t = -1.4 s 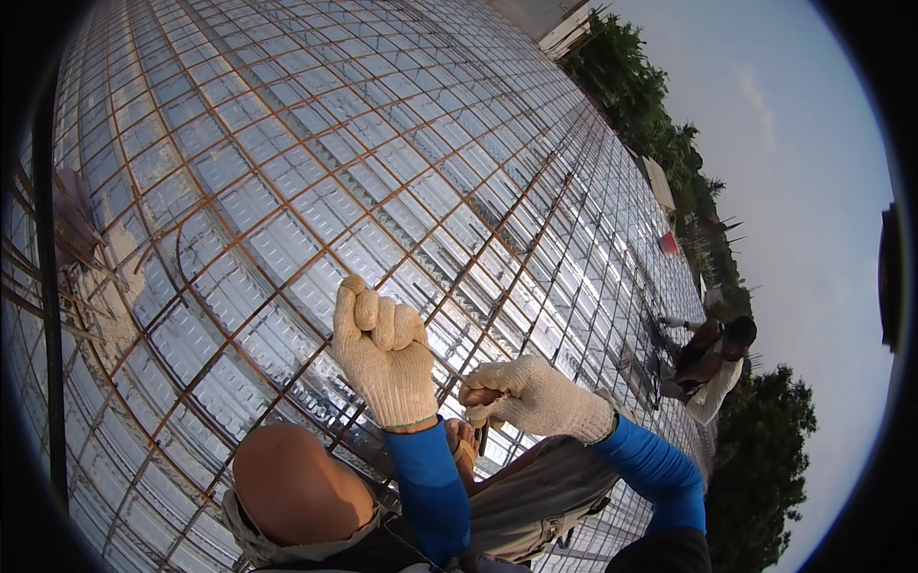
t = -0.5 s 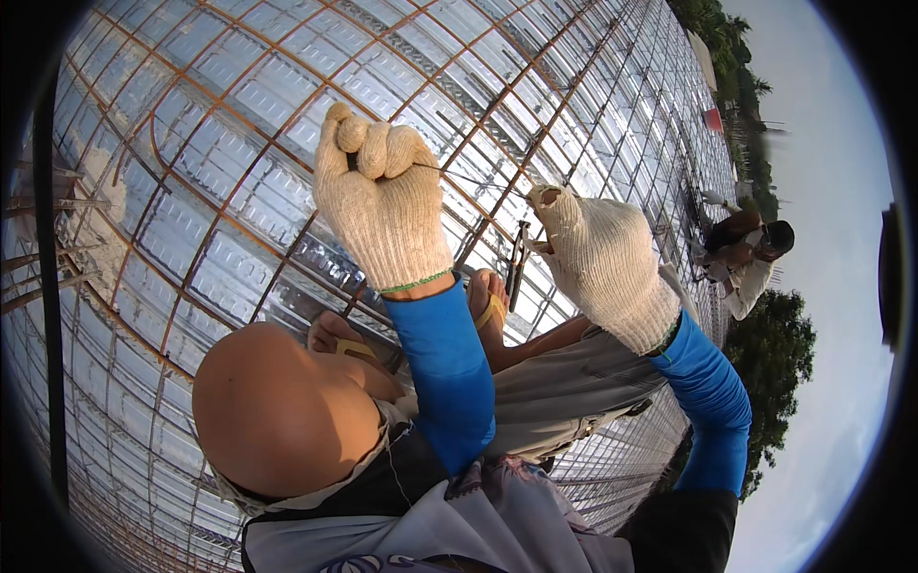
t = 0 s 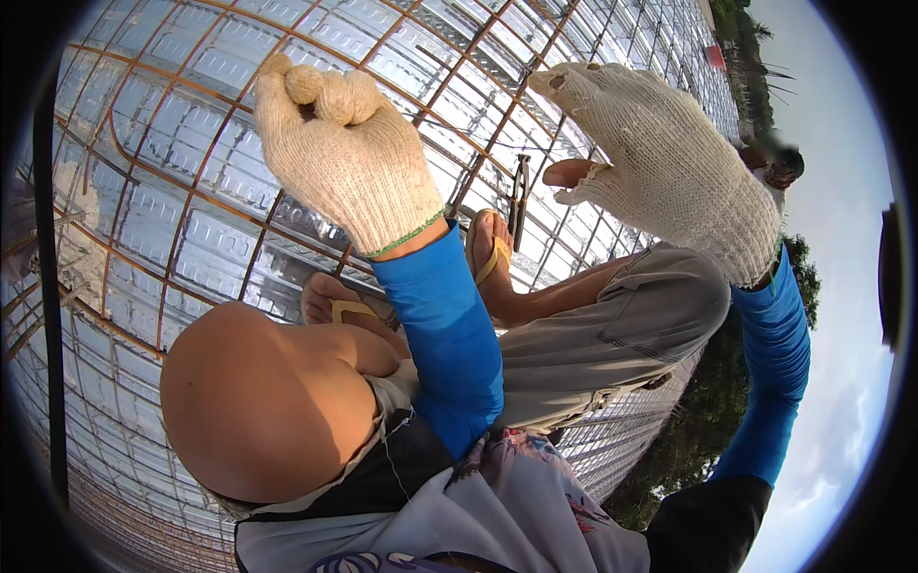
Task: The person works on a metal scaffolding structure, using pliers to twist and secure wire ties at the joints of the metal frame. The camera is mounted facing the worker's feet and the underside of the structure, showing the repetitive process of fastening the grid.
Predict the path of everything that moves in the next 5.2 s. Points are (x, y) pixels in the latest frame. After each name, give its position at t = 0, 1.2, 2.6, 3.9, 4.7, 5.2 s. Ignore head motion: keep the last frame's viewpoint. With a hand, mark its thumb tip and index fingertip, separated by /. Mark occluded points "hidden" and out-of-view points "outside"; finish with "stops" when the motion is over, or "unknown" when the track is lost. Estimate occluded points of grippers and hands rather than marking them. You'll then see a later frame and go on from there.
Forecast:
thin tie wire: (456, 123) (478, 84) (498, 116) (509, 114) stops
left hand: (276, 73)/(292, 75) (410, 31)/(422, 26) (481, 107)/(463, 112) (505, 121)/(501, 115) (503, 112)/(503, 104) (505, 108)/(502, 102)
right hand: (562, 172)/(549, 87) (500, 112)/(485, 92) (522, 129)/(516, 123) (522, 118)/(517, 122) (514, 112)/(513, 113) (526, 116)/(520, 116)

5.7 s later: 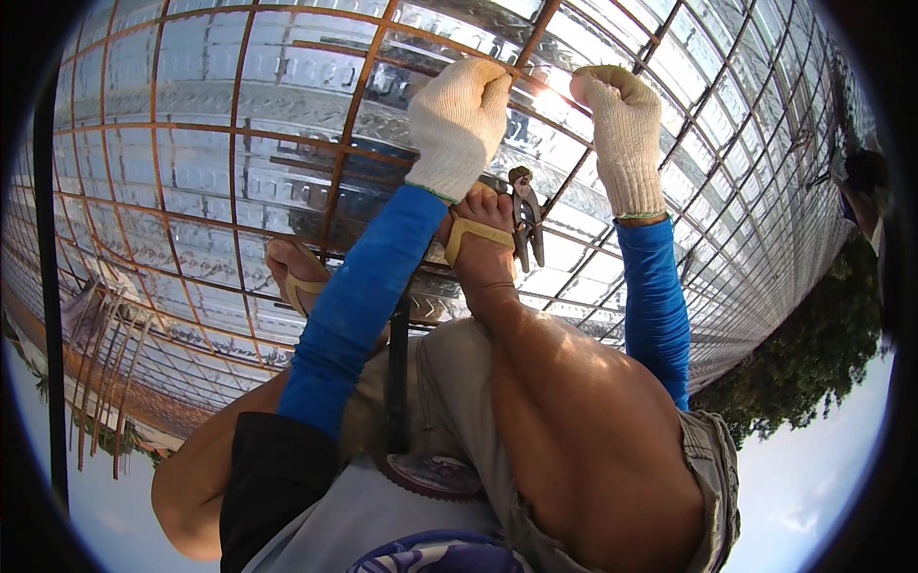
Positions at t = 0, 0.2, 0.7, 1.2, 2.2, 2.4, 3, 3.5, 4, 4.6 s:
thin tie wire: (542, 77) (528, 83) (508, 99) (526, 86) (512, 93) (515, 94) (511, 92) (527, 74) (526, 75) (521, 51)
left hand: (503, 78)/(497, 71) (514, 83)/(501, 73) (499, 95)/(499, 80) (505, 74)/(513, 62) (511, 94)/(521, 61) (512, 87)/(513, 57) (514, 105)/(521, 71) (514, 78)/(513, 62) (514, 78)/(513, 61) (523, 61)/(523, 45)
right hand: (579, 82)/(574, 78) (545, 105)/(547, 97) (513, 118)/(522, 99) (545, 101)/(539, 94) (515, 112)/(515, 100) (521, 114)/(518, 101) (509, 118)/(512, 95) (547, 86)/(551, 62) (534, 74)/(535, 60) (509, 80)/(530, 68)

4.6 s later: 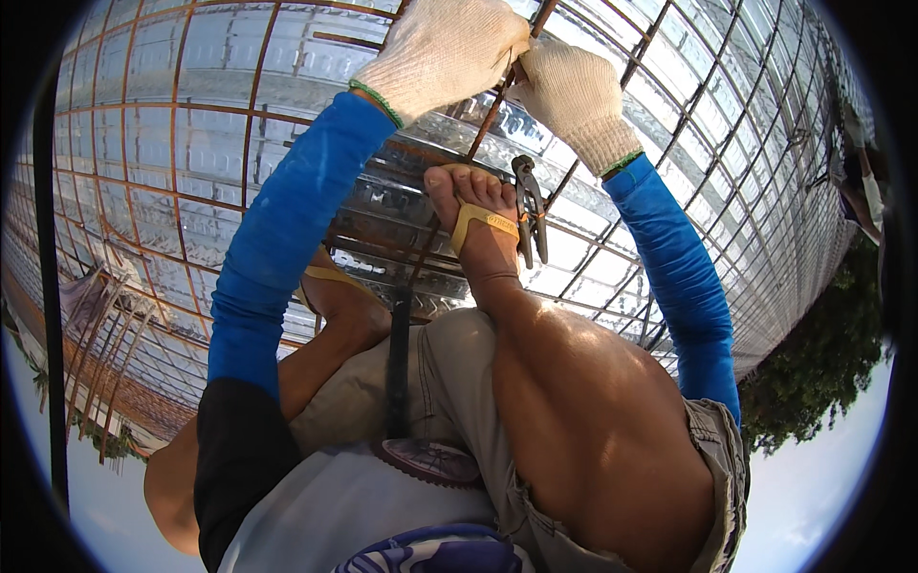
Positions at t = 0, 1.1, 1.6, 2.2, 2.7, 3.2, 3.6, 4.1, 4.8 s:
metal pincer pliers: (529, 206) (539, 216) (572, 137) (571, 96) (577, 86) (582, 95) (588, 90) (594, 82) (577, 93)
thin tie wire: (522, 52) (553, 57) (553, 57) (553, 57) (549, 60) (547, 66) (545, 66) (549, 72) (543, 75)
left hand: (523, 54)/(523, 41) (526, 151)/(516, 145) (551, 150)/(550, 116) (600, 97)/(623, 115) (606, 84)/(631, 94) (597, 92)/(623, 111) (561, 77)/(579, 100) (564, 51)/(596, 80) (585, 110)/(602, 141)
right hand: (512, 78)/(531, 68) (534, 241)/(555, 220) (585, 194)/(595, 178) (647, 100)/(633, 81) (639, 101)/(619, 71) (642, 136)/(629, 110) (660, 152)/(642, 114) (682, 144)/(672, 108) (644, 144)/(657, 153)

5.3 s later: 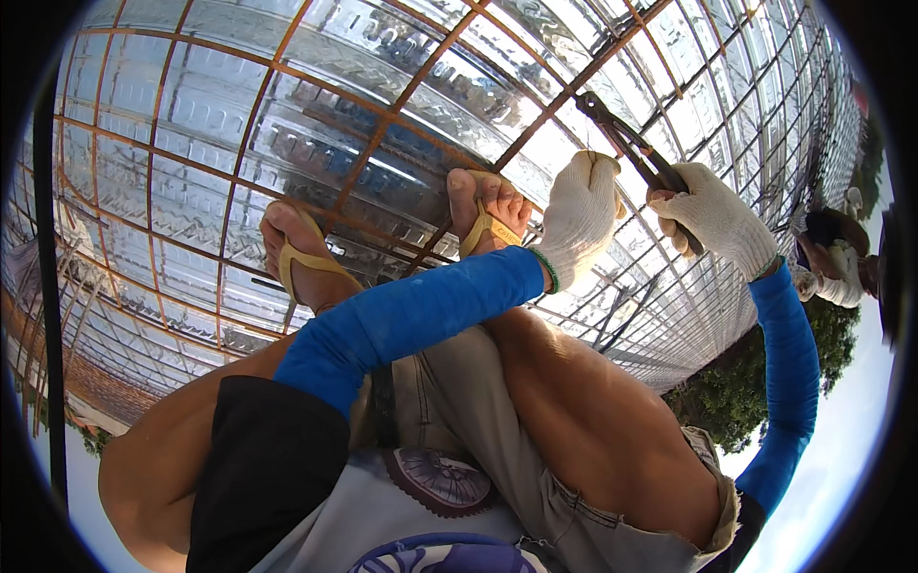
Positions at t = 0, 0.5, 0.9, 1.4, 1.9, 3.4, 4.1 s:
metal pincer pliers: (635, 155) (629, 158) (635, 158) (640, 150) (644, 157) stops
left hand: (607, 160)/(615, 180) (553, 134)/(599, 163) (606, 99)/(624, 120) (619, 100)/(630, 120) (621, 94)/(641, 108) (604, 77)/(629, 102) (610, 82)/(634, 116)
right hand: (652, 201)/(659, 213) (653, 196)/(644, 218) (656, 201)/(650, 224) (664, 196)/(674, 161) (657, 199)/(659, 210) (681, 204)/(689, 191) (682, 206)/(688, 193)

